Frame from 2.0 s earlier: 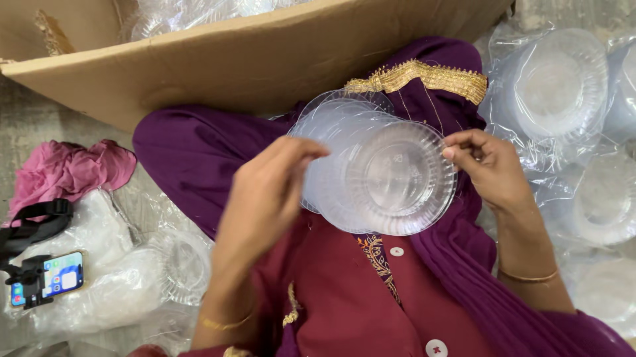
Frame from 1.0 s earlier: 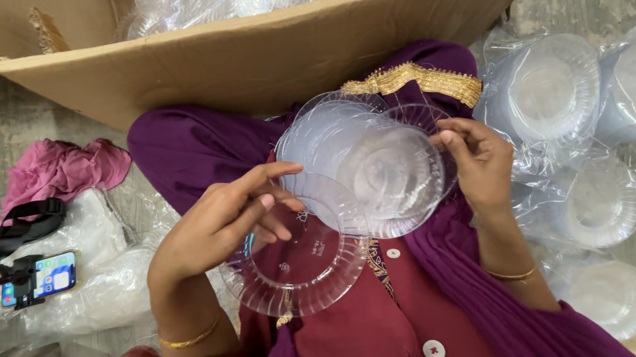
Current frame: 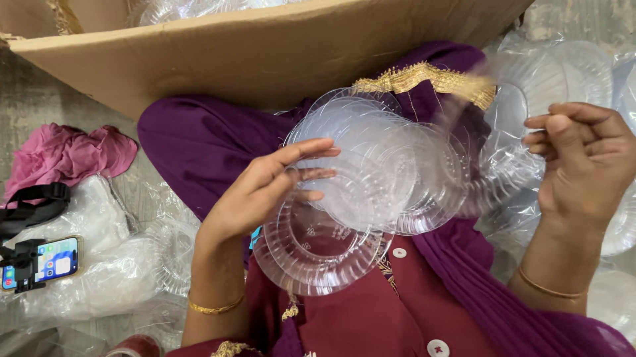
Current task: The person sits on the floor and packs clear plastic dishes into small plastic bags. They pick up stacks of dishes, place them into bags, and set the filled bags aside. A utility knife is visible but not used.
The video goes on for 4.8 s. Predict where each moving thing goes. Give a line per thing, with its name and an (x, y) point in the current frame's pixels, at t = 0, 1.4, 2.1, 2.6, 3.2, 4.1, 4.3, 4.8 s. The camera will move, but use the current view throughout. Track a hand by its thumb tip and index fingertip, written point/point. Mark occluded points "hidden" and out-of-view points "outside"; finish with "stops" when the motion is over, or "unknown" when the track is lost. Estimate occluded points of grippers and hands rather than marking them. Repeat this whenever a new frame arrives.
stack of clear plastic plates: (320, 230) (337, 227) (330, 232) (314, 236) (323, 231) (294, 252) (292, 256) (299, 244)
left hand: (293, 181)/(329, 140) (311, 158)/(342, 136) (308, 171)/(332, 142) (269, 165)/(309, 156) (303, 184)/(330, 156) (265, 206)/(293, 174) (254, 198)/(294, 183) (269, 198)/(304, 172)
right hand: (548, 118)/(549, 116) (477, 159)/(475, 143) (425, 171)/(423, 153) (458, 148)/(456, 138) (373, 160)/(380, 131) (380, 157)/(393, 138) (390, 149)/(400, 127) (490, 111)/(490, 104)

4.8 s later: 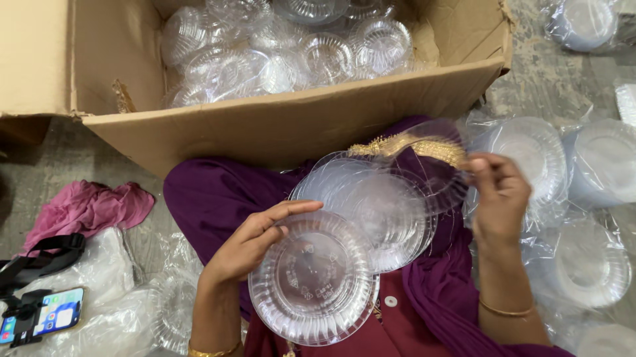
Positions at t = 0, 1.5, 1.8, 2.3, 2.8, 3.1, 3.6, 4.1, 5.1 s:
stack of clear plastic plates: (312, 278) (515, 199) (432, 242) (498, 197) (452, 271) (462, 271) (464, 289) (466, 293) (476, 290)
left hand: (285, 233)/(317, 208) (318, 170)/(319, 162) (393, 197)/(397, 189) (328, 165)/(329, 158) (378, 195)/(367, 172) (343, 167)/(346, 154) (360, 192)/(357, 172) (405, 217)/(398, 187) (373, 190)/(376, 182)
right hand: (473, 159)/(473, 154) (536, 195)/(523, 169) (462, 210)/(459, 188) (522, 189)/(507, 175) (482, 262)/(466, 239) (495, 263)/(481, 238) (500, 272)/(484, 252) (503, 269)/(487, 233) (497, 260)/(493, 253)

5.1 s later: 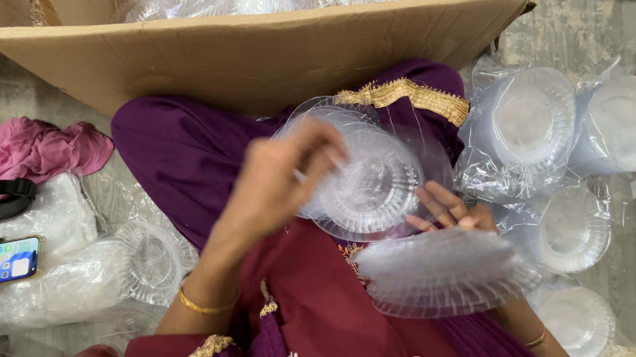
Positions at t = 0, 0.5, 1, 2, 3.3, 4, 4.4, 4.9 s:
stack of clear plastic plates: (445, 271) (447, 283) (446, 283) (448, 287) (446, 292) stops
left hand: (338, 156)/(343, 146) (314, 133)/(313, 129) (324, 127)/(315, 123) (311, 137)/(321, 126) (348, 160)/(341, 122) (370, 240)/(393, 218) (330, 124)/(328, 104) (374, 205)/(386, 186)
right hand: (474, 241)/(471, 233) (480, 261)/(462, 233) (470, 250)/(464, 230) (457, 253)/(460, 237) (469, 271)/(468, 241) (464, 260)/(461, 237) (490, 270)/(455, 235) (480, 253)/(469, 234)

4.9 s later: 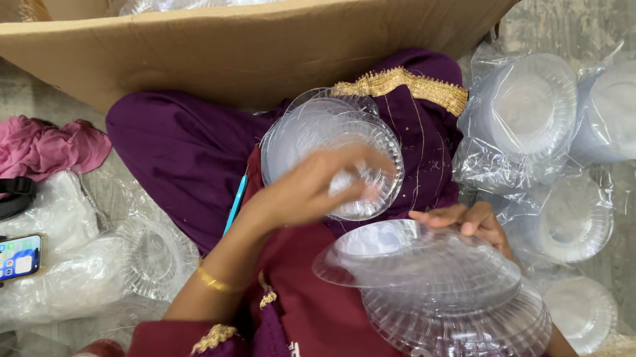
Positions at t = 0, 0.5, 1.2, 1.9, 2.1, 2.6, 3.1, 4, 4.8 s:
left hand: (368, 195)/(381, 176) (321, 124)/(308, 95) (350, 162)/(336, 102) (307, 103)/(320, 81) (373, 272)/(407, 237) (302, 110)/(293, 90) (334, 161)/(326, 129) (321, 144)/(316, 113) (345, 159)/(339, 120)
right hand: (477, 242)/(466, 224) (484, 270)/(460, 233) (494, 267)/(450, 225) (470, 242)/(469, 224) (472, 255)/(463, 230) (478, 259)/(469, 230) (459, 262)/(433, 220) (455, 237)/(447, 222) (469, 270)/(449, 218)

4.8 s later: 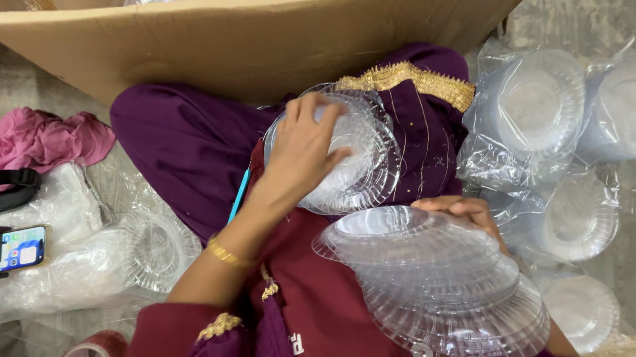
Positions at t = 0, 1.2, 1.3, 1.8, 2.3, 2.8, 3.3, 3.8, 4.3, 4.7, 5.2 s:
stack of clear plastic plates: (437, 278) (433, 203) (431, 190) (462, 133) (478, 119) (379, 113) (316, 218) (323, 206) (343, 222) (361, 224) (378, 230)
left hand: (348, 151)/(342, 111) (411, 221)/(389, 148) (424, 220)/(388, 131) (421, 145)/(442, 79) (445, 126)/(448, 74) (350, 119)/(327, 97) (285, 194)/(275, 151) (283, 184)/(274, 149) (315, 169)/(323, 125) (332, 168)/(369, 144) (330, 155)/(373, 116)
right hand: (470, 261)/(450, 210) (456, 218)/(444, 187) (449, 203)/(443, 176) (452, 160)/(551, 110) (486, 131)/(525, 101) (440, 92)/(423, 64) (368, 159)/(313, 104) (354, 171)/(336, 128) (395, 199)/(380, 146) (394, 205)/(385, 167) (392, 206)/(379, 172)

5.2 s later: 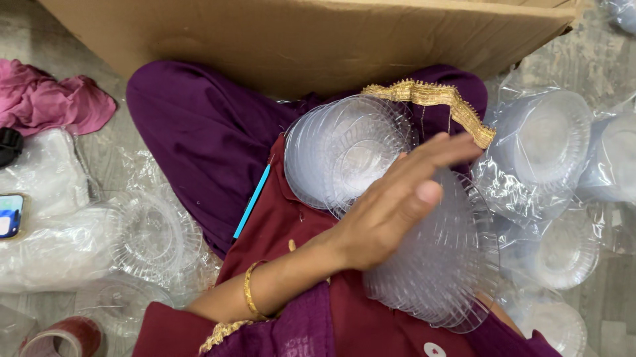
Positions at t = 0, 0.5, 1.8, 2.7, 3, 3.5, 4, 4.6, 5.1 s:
stack of clear plastic plates: (429, 253) (412, 207) (412, 215) (357, 215) (373, 224) (416, 225) (440, 237) (430, 232) (442, 227)
left hand: (438, 189)/(464, 154) (403, 265)/(369, 164) (329, 195)/(325, 161) (312, 194)/(304, 151) (330, 194)/(318, 155) (381, 241)/(361, 186) (428, 328)/(418, 206) (310, 92)/(306, 97) (290, 71)/(286, 73)
right hand: (429, 229)/(411, 193) (428, 212)/(415, 174) (466, 230)/(450, 207) (447, 185)/(405, 152) (446, 227)/(415, 161) (449, 228)/(438, 179) (445, 216)/(426, 188) (463, 213)/(444, 206) (456, 201)/(442, 200)

